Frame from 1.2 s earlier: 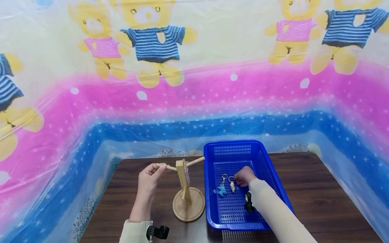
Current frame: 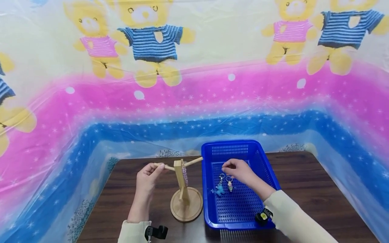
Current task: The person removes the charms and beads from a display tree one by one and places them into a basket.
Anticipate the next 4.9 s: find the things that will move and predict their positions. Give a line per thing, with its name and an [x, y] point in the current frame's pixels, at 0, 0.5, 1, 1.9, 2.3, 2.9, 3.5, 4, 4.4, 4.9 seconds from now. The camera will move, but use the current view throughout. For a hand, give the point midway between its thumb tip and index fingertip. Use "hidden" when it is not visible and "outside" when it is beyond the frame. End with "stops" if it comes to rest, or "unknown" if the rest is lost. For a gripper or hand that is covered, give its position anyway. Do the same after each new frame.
left hand: [161, 163] [162, 163] [162, 163] [162, 162] [164, 161] [168, 156] [176, 153] [178, 153] [179, 153] [167, 156]
right hand: [218, 167] [202, 161] [198, 157] [198, 160] [198, 164] [190, 176] [180, 182] [173, 184] stops

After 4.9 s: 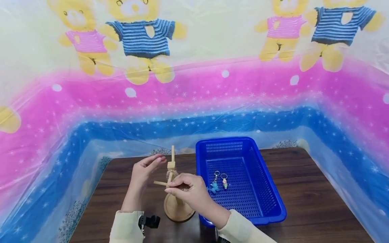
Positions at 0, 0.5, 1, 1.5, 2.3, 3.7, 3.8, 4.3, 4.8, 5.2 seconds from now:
pink bead bracelet with gold charm: [171, 175] [171, 175] [171, 175] [171, 175] [171, 175] [173, 179] [173, 179] [171, 181] [166, 186] [165, 189]
left hand: [160, 155] [152, 170] [158, 176] stops
right hand: [165, 185] [165, 185] [165, 185] [165, 185] [177, 178] [174, 172] [174, 171] [173, 173] [170, 177] [169, 180]

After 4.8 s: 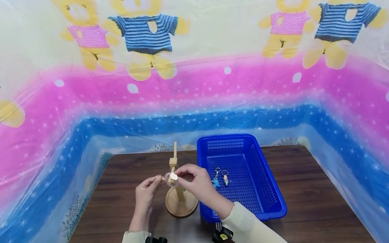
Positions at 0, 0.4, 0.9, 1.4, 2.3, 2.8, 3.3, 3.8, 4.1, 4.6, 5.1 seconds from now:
pink bead bracelet with gold charm: [171, 180] [171, 183] [170, 187] [173, 199] [207, 187] [215, 187] [220, 193] [224, 197] [224, 194] stops
right hand: [172, 174] [171, 176] [170, 179] [172, 188] [203, 180] [212, 180] [217, 185] [220, 187] [220, 185] stops

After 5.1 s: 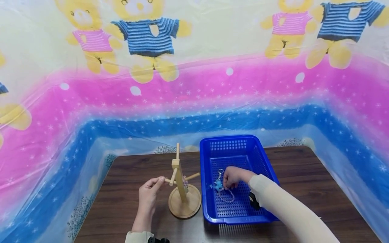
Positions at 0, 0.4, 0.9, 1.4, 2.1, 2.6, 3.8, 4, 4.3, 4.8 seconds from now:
right hand: [221, 184] [221, 187] [221, 187] [221, 186] [221, 185] [217, 177] [201, 169] [197, 170] [194, 171] [193, 175]

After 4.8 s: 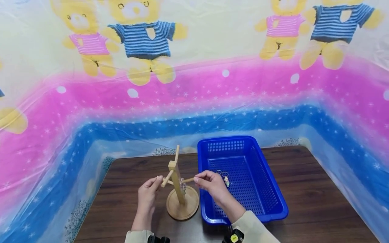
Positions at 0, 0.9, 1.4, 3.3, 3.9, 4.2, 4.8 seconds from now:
left hand: [160, 175] [165, 169] [168, 167] [171, 166] [148, 165] [151, 162] [152, 162]
right hand: [191, 176] [188, 185] [183, 190] [173, 196] stops

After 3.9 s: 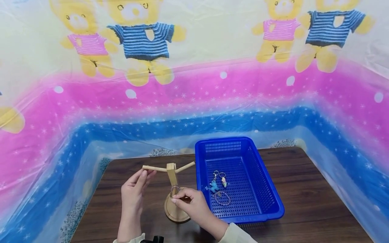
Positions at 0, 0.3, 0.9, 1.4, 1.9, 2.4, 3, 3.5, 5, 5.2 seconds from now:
pale purple bead bracelet: [175, 192] [175, 192] [175, 192] [175, 192] [175, 192] [176, 193] [176, 193] [176, 194] [176, 198] [176, 200]
right hand: [171, 196] [171, 196] [170, 196] [170, 195] [178, 182] [175, 184] [174, 185] [173, 186] [172, 192] [171, 193]

